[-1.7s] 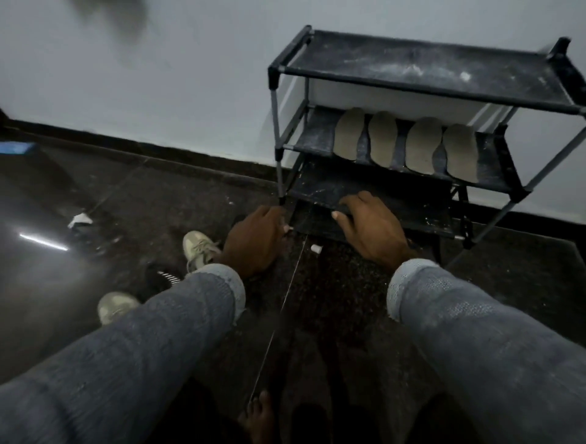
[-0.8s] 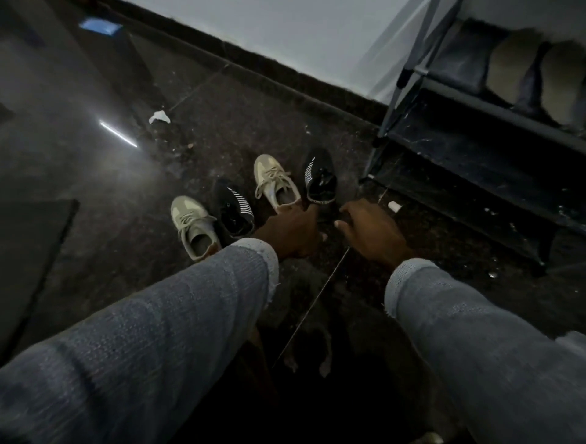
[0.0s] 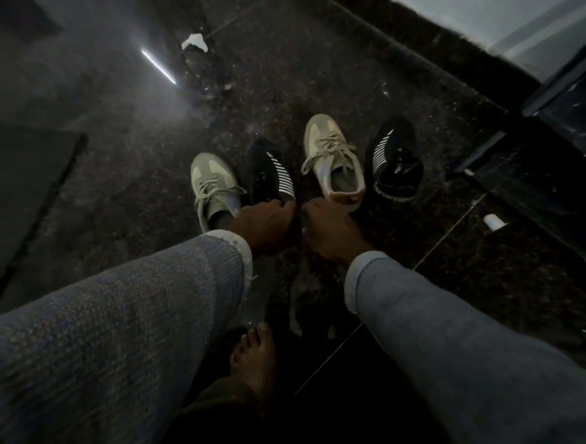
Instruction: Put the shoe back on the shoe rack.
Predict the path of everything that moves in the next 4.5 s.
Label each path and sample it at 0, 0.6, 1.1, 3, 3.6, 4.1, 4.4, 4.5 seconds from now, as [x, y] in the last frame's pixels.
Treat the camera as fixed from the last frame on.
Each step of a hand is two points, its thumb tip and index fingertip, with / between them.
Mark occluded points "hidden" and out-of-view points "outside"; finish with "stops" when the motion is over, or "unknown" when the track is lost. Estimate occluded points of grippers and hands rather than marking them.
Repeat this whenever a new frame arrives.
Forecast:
black sneaker with white stripes: [271, 176] [294, 222] [338, 259] [445, 270] [462, 253] stops
black sneaker with white stripes: [395, 160] [395, 160] [395, 160] [395, 160] [395, 160] [390, 185] [388, 229] [390, 232]
left hand: [294, 229]/[287, 211] [277, 224]/[278, 211] [310, 228]/[312, 210] [380, 261]/[383, 234] [361, 259]/[363, 233] [351, 251]/[353, 229] [369, 276]/[371, 251] [382, 292]/[381, 267]
right hand: [305, 231]/[305, 213] [305, 258]/[306, 251] [327, 301]/[347, 290] [440, 311]/[438, 309] [398, 226]/[407, 204] [376, 228]/[379, 218] [363, 285]/[362, 268] [381, 290]/[386, 278]

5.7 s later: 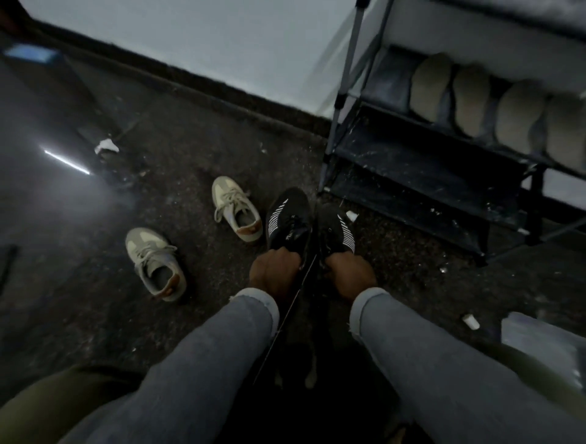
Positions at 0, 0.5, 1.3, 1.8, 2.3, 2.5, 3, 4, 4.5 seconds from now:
black sneaker with white stripes: [336, 234] [389, 185] outside outside outside outside outside hidden hidden
black sneaker with white stripes: [289, 224] [312, 185] outside outside outside outside outside hidden hidden
beige lace-up sneaker: [236, 209] [236, 209] hidden hidden hidden hidden hidden [208, 196] [215, 205]
left hand: [293, 264]/[289, 264] [327, 249]/[315, 220] outside outside outside outside [347, 82]/[349, 40] [218, 240]/[218, 228] [210, 254]/[212, 243]
right hand: [331, 269]/[329, 268] [378, 242]/[375, 232] outside outside outside outside [411, 52]/[416, 25] [234, 230]/[235, 218] [243, 237]/[242, 230]

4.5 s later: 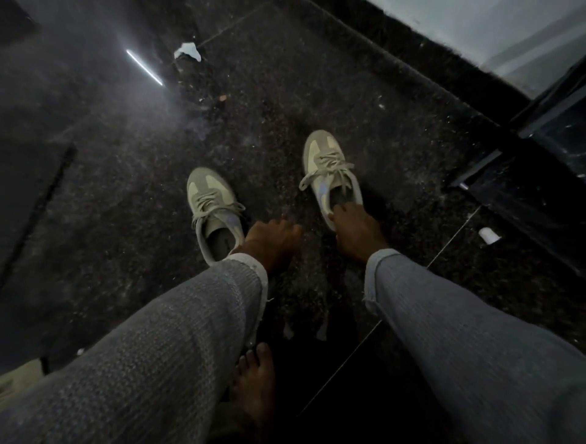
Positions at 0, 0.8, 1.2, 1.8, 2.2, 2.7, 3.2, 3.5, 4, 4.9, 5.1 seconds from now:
beige lace-up sneaker: [331, 179] [316, 208] [299, 209] [299, 209] [299, 209] [323, 207] [324, 216] [322, 221] [367, 233] hidden hidden
beige lace-up sneaker: [216, 214] [216, 214] [216, 214] [221, 221] [253, 166] [359, 162] [361, 214] [360, 215] [403, 232] hidden hidden
left hand: [294, 240]/[298, 223] [299, 225]/[301, 210] [282, 218]/[280, 203] [274, 219]/[273, 206] [292, 190]/[295, 155] [331, 246]/[331, 211] [339, 275]/[331, 253] [342, 275]/[332, 266] [375, 288]/[364, 278] unknown
right hand: [338, 226]/[338, 215] [323, 255]/[321, 249] [264, 262]/[262, 250] [247, 282]/[248, 270] [282, 219]/[283, 210] [369, 200]/[368, 202] [366, 271]/[365, 269] [359, 270]/[358, 261] [392, 282]/[391, 272] unknown

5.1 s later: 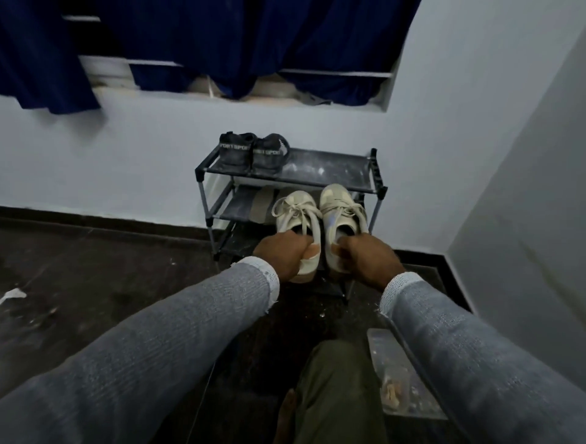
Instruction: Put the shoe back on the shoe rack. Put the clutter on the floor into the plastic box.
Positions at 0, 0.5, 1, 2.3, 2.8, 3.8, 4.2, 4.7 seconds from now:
beige lace-up sneaker: [299, 229] [306, 164] [306, 151] [306, 154] [304, 160] [304, 160] hidden hidden
beige lace-up sneaker: [342, 224] [344, 168] [342, 156] [336, 157] [338, 165] [338, 165] hidden hidden
left hand: [301, 258]/[307, 249] [308, 182]/[312, 179] [303, 160]/[309, 156] [299, 174]/[309, 152] [283, 208]/[287, 185] [322, 298]/[322, 282] [323, 317]/[325, 303] [326, 325]/[328, 312]
right hand: [340, 259]/[341, 255] [341, 191]/[340, 188] [334, 165]/[337, 159] [331, 172]/[332, 156] [319, 206]/[323, 186] [347, 299]/[349, 289] [343, 330]/[344, 323] [336, 350]/[341, 336]

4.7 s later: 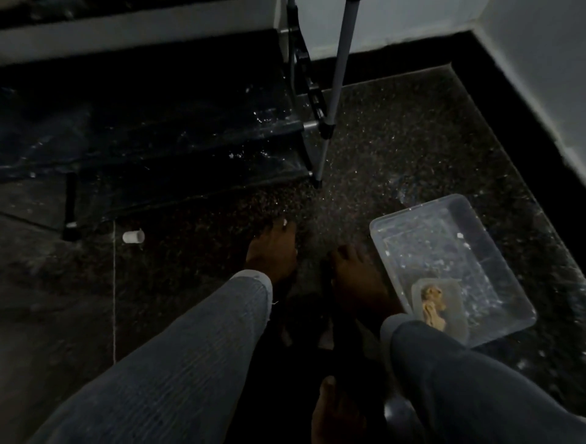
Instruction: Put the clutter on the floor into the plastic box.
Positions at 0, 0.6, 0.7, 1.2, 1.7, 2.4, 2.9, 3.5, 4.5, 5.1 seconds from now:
small white plastic cap: [335, 270] [328, 274] [326, 271] [376, 230] hidden hidden [392, 255] stops
small white plastic cap: [134, 237] [134, 237] [134, 237] [134, 237] [134, 237] [134, 237] [134, 237] [134, 237] [134, 237] [150, 240]
small shiny metal piece: [284, 222] [307, 229] [311, 230] [333, 236] [363, 247] [373, 239] hidden hidden hidden hidden
left hand: [295, 247]/[292, 218] [294, 251]/[296, 243] [296, 253]/[297, 245] [336, 239]/[339, 237] [362, 250]/[369, 246] [363, 241]/[365, 234] [352, 243]/[360, 235] [349, 248]/[356, 240] [143, 264]/[143, 253] [135, 251]/[133, 235]
right hand: [326, 285]/[327, 253] [323, 280]/[325, 259] [322, 276]/[325, 256] [375, 230]/[377, 220] [423, 251]/[413, 233] [368, 246]/[370, 240] [419, 234]/[422, 239] [418, 239]/[412, 235] [159, 260]/[166, 253] [168, 261]/[168, 247]

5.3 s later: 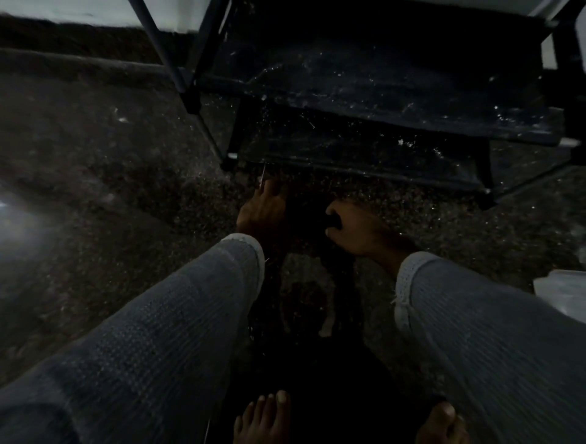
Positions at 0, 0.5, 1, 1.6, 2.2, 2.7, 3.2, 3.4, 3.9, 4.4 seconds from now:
small white plastic cap: [313, 202] [334, 212] [500, 222] outside outside outside stops
left hand: [289, 207]/[285, 192] [333, 204]/[336, 214] [483, 213]/[485, 223] [547, 311]/[543, 304] [527, 317]/[527, 305] [538, 315]/[539, 308] [545, 318]/[545, 311] [547, 318]/[547, 311] [542, 314]/[543, 307] [531, 308]/[532, 299]
right hand: [327, 226]/[327, 211] [342, 228]/[341, 208] [484, 229]/[486, 220] outside outside outside outside outside [580, 338]/outside outside

